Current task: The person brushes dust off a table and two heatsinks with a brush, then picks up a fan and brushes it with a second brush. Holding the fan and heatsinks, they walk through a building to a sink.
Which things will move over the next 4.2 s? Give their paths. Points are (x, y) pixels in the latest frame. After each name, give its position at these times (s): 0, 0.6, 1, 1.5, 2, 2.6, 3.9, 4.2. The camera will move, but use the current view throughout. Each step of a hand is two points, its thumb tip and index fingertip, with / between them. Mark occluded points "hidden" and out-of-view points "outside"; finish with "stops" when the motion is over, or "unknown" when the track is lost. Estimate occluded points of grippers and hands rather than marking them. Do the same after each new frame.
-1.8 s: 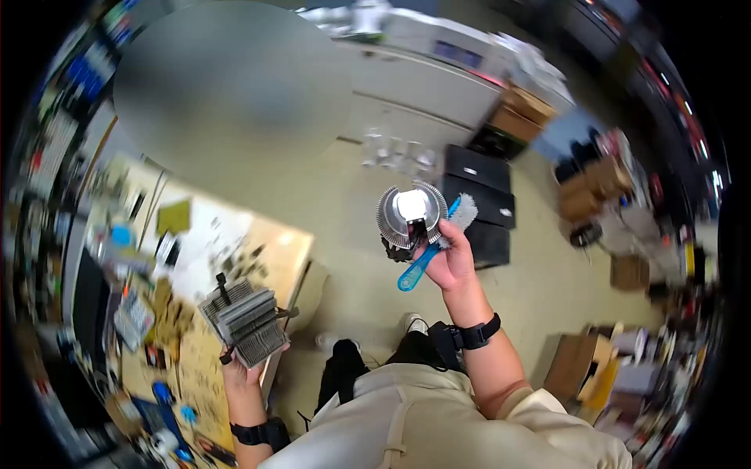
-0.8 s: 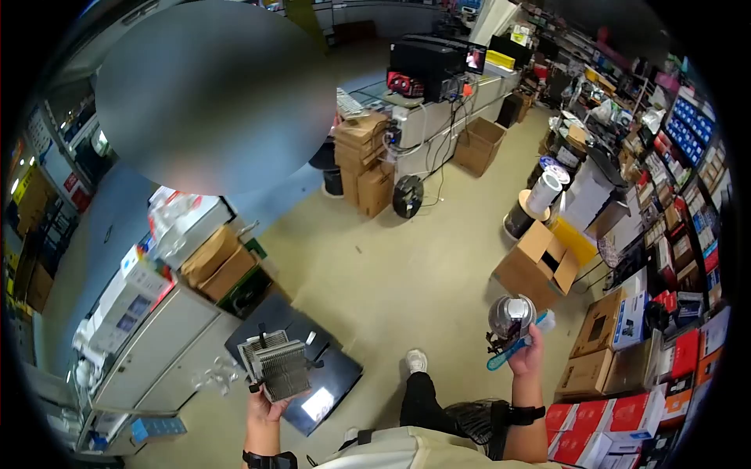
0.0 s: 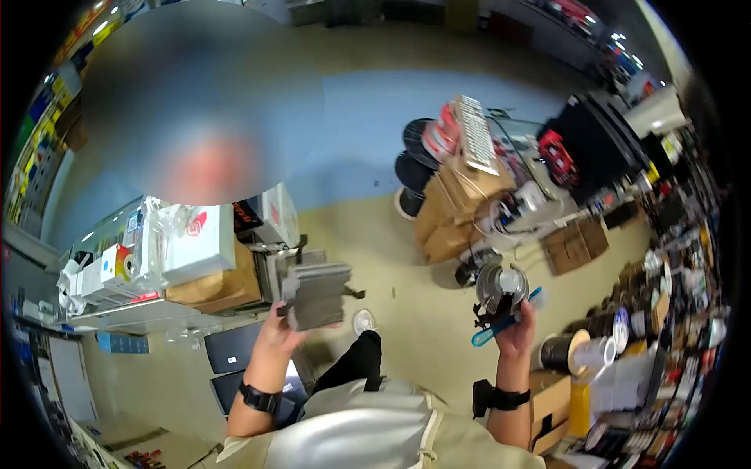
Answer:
square finned heatsink: (315, 294) (275, 66) (225, 54) (168, 79) (113, 104) (70, 142) (29, 218) (22, 238)
round silver heatsink: (501, 287) (400, 64) (275, 31) (223, 41) (129, 90) (102, 112) (34, 205) (28, 228)
blue-handled brush: (508, 318) (407, 76) (286, 29) (230, 37) (134, 84) (104, 108) (35, 200) (28, 224)
left hand: (278, 302)/(318, 277) (262, 67)/(275, 68) (219, 53)/(224, 59) (164, 78)/(168, 83) (113, 100)/(112, 110) (68, 142)/(71, 144) (29, 217)/(29, 222) (21, 238)/(22, 241)
right hand: (525, 299)/(512, 285) (413, 60)/(407, 60) (285, 23)/(279, 28) (225, 35)/(224, 39) (130, 84)/(129, 89) (102, 107)/(102, 109) (33, 203)/(34, 205) (27, 226)/(28, 228)

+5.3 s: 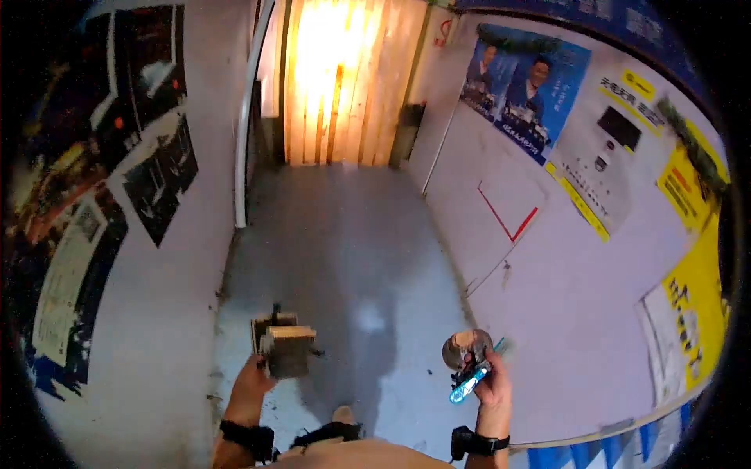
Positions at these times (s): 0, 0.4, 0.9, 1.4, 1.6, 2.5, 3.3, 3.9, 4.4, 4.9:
square finned heatsink: (285, 346) (377, 158) (343, 121) (385, 79) (388, 73) (356, 59) (359, 65) (351, 54) (338, 55) (333, 54)
round silver heatsink: (467, 352) (472, 215) (406, 117) (405, 98) (397, 88) (421, 85) (381, 64) (360, 57) (345, 56) (340, 54)
blue-handled brush: (480, 372) (479, 226) (413, 121) (412, 98) (403, 89) (426, 87) (386, 64) (364, 56) (349, 56) (343, 54)
left hand: (266, 346)/(287, 331) (366, 156)/(369, 159) (337, 121)/(334, 124) (385, 79)/(384, 79) (388, 78)/(385, 78) (361, 58)/(351, 59) (360, 64)/(357, 66) (352, 52)/(350, 56) (335, 54)/(338, 57) (331, 53)/(333, 55)
right hand: (493, 351)/(482, 346) (483, 214)/(478, 212) (414, 115)/(409, 116) (411, 95)/(410, 98) (402, 91)/(400, 93) (425, 85)/(424, 86) (383, 62)/(382, 64) (363, 55)/(361, 58) (346, 55)/(345, 57) (342, 53)/(340, 54)

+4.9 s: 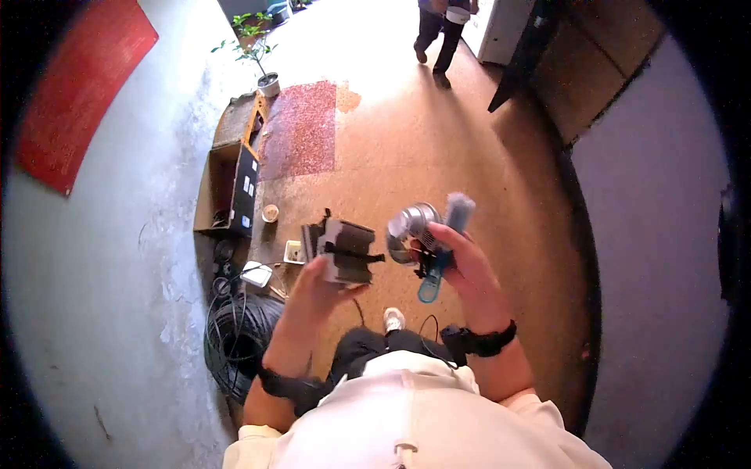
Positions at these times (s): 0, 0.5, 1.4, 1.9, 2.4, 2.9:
square finned heatsink: (339, 250) (329, 48) outside outside outside outside
round silver heatsink: (413, 234) (362, 47) outside outside outside outside
blue-handled brush: (445, 246) (377, 48) outside outside outside outside
left hand: (322, 261)/(347, 252) (328, 43)/(328, 50) outside outside outside outside
right hand: (437, 230)/(422, 232) (371, 41)/(367, 46) outside outside outside outside

